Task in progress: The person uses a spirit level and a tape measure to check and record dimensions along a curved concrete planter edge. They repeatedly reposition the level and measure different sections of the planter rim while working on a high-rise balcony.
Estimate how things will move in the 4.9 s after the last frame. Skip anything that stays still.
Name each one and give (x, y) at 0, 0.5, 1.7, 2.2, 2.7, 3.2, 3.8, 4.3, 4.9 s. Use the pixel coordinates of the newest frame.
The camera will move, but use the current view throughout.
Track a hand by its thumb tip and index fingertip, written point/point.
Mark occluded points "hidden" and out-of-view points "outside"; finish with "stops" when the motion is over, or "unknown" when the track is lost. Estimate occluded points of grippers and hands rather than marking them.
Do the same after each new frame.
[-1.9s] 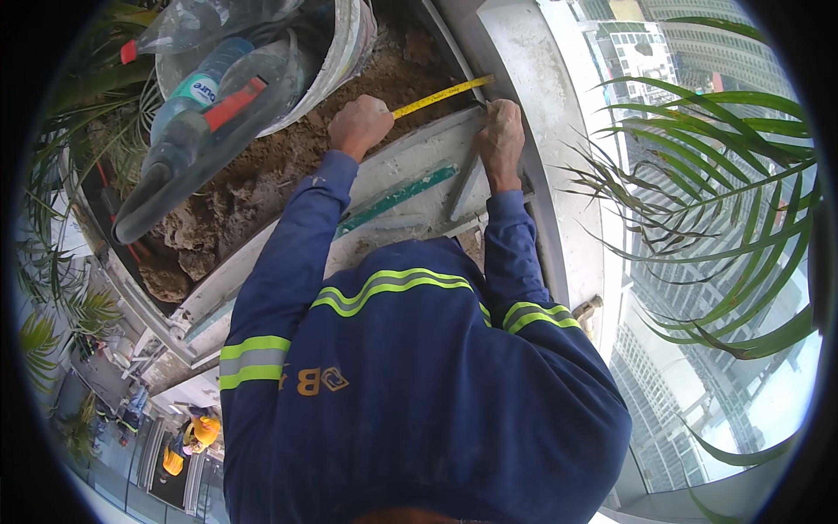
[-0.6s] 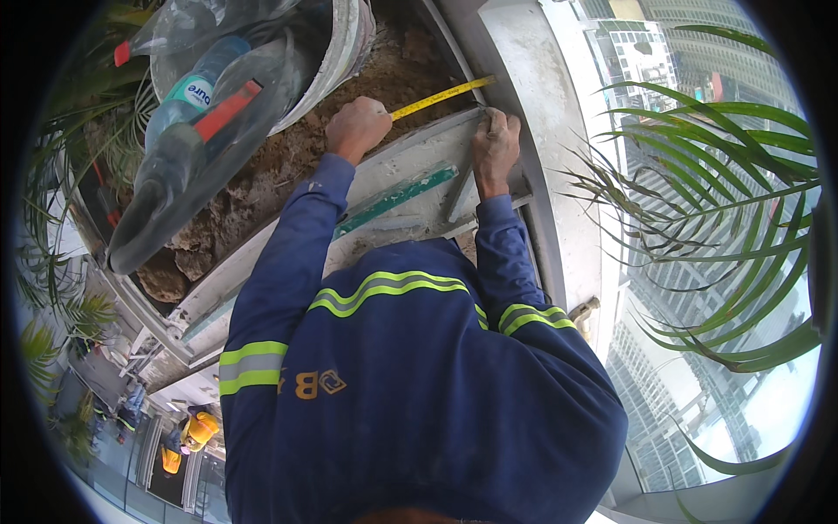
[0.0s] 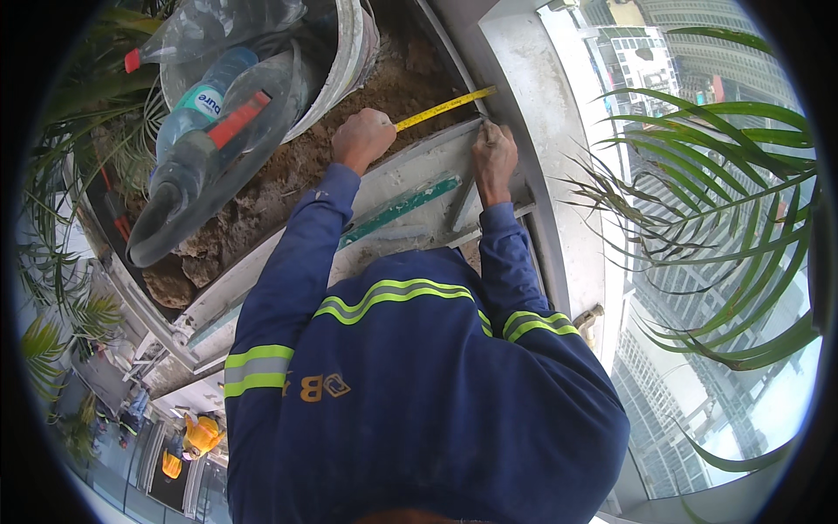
orange tape measure with yellow blade: (394, 128) (363, 148) (335, 221) (335, 216) (334, 220) (330, 223) (330, 217) (380, 124) (391, 129)
short gray strip: (467, 199) (477, 191) (457, 36) (452, 35) (456, 45) (450, 35) (456, 39) (460, 48) (460, 48)
left hand: (389, 128)/(387, 127) (368, 142)/(366, 147) (339, 209)/(344, 210) (337, 204)/(343, 207) (338, 205)/(343, 207) (333, 206)/(339, 210) (334, 199)/(339, 203) (376, 125)/(372, 129) (385, 128)/(381, 131)
right hand: (484, 128)/(483, 122) (501, 141)/(502, 140) (463, 66)/(466, 61) (459, 68)/(461, 63) (475, 95)/(474, 67) (454, 66)/(451, 53) (470, 65)/(471, 51) (500, 171)/(497, 155) (500, 164)/(497, 150)

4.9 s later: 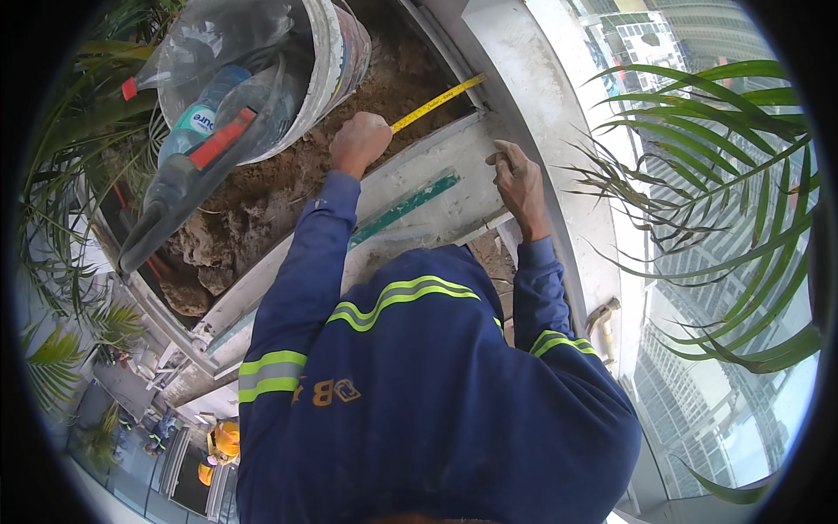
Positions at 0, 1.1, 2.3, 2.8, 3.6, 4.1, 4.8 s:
orange tape measure with yellow blade: (389, 131) (390, 130) (351, 156) (353, 154) (351, 153) (359, 148) (385, 123)
short gray strip: (446, 45) (446, 45) (435, 33) (432, 29) (439, 35) (439, 37) (452, 57)
left hand: (383, 131)/(380, 134) (382, 130)/(375, 131) (352, 148)/(355, 154) (353, 146)/(356, 151) (350, 146)/(354, 153) (361, 139)/(362, 148) (379, 123)/(374, 125)
right hand: (500, 158)/(496, 144) (496, 146)/(492, 128) (445, 68)/(452, 54) (441, 54)/(443, 42) (451, 59)/(454, 48) (459, 69)/(465, 52) (514, 150)/(513, 134)

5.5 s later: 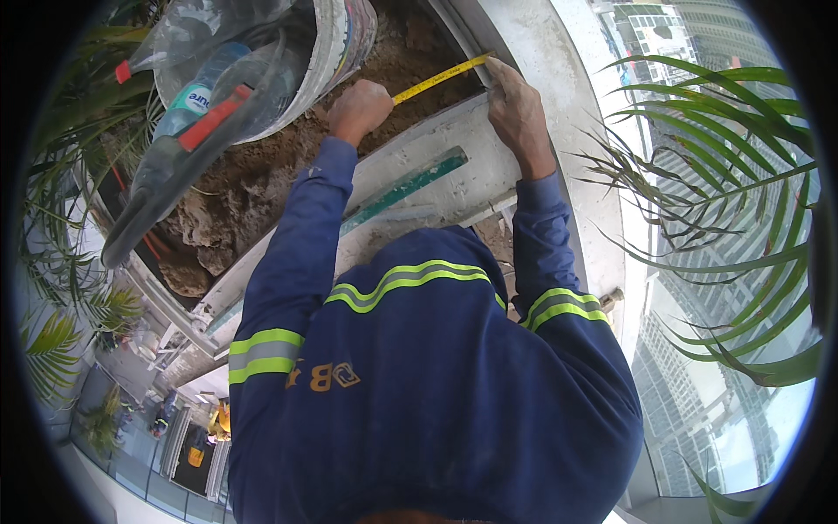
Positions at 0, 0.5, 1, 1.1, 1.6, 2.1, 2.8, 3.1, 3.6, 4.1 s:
right hand: (495, 82)/(491, 58) (469, 29)/(468, 28) (490, 43)/(491, 45) (493, 72)/(493, 77) (496, 92)/(498, 93) (496, 92)/(492, 94) (493, 92)/(493, 95) (498, 94)/(502, 94) (504, 100)/(503, 96) (501, 98)/(503, 86)

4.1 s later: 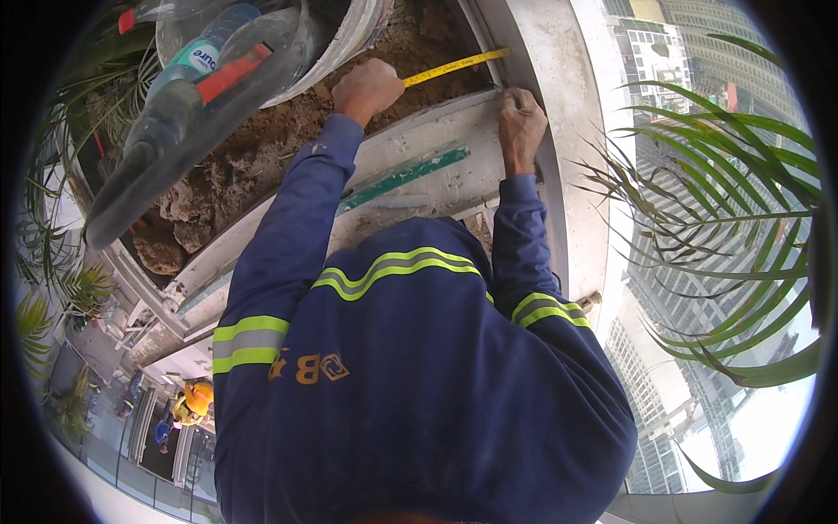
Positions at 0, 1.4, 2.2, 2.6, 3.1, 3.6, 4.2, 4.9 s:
orange tape measure with yellow blade: (402, 84) (394, 81) (386, 75) (384, 77) (396, 77) (399, 79) (402, 82) (333, 232)
left hand: (394, 84)/(385, 84) (388, 81)/(383, 84) (381, 77)/(378, 80) (377, 78)/(376, 82) (385, 75)/(379, 76) unknown
right hand: (506, 96)/(509, 85) (481, 69)/(477, 56) (473, 51)/(463, 44) (475, 71)/(471, 67) (507, 130)/(501, 125) (512, 121)/(506, 118) (510, 118)/(504, 116) (370, 203)/(370, 177)

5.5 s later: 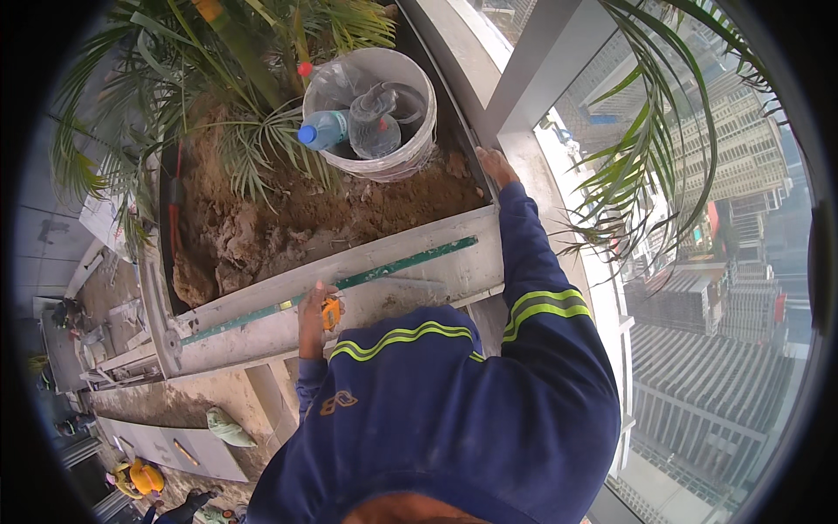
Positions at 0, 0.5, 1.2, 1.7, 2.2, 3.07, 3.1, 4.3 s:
orange tape measure with yellow blade: (330, 312) (333, 307) (337, 310) (336, 306) (336, 307) (340, 305) (340, 304) (348, 290)
left hand: (317, 280)/(334, 289) (318, 276)/(337, 286) (328, 281)/(344, 289) (328, 278)/(340, 287) (328, 277)/(340, 286) (333, 277)/(344, 287) (334, 276)/(344, 286) (326, 253)/(352, 266)
right hand: (475, 149)/(483, 152) (480, 150)/(485, 163) (502, 206)/(501, 211) (503, 207)/(500, 211) (502, 207)/(499, 209) (502, 209)/(501, 208) (502, 209)/(501, 208) (477, 217)/(477, 208)

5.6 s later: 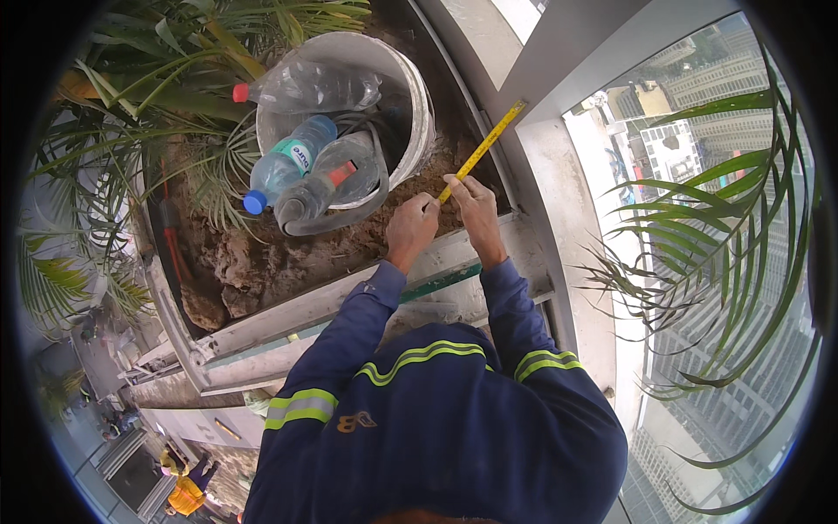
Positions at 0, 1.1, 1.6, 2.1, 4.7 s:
orange tape measure with yellow blade: (436, 203) (173, 354) (110, 286) (235, 97) (385, 44)
left hand: (433, 201)/(428, 207) (190, 329)/(191, 332) (121, 268)/(124, 276) (237, 95)/(232, 95) unknown
right hand: (456, 180)/(448, 181) outside (277, 9)/(271, 24) (406, 14)/(399, 19) (408, 37)/(403, 41)

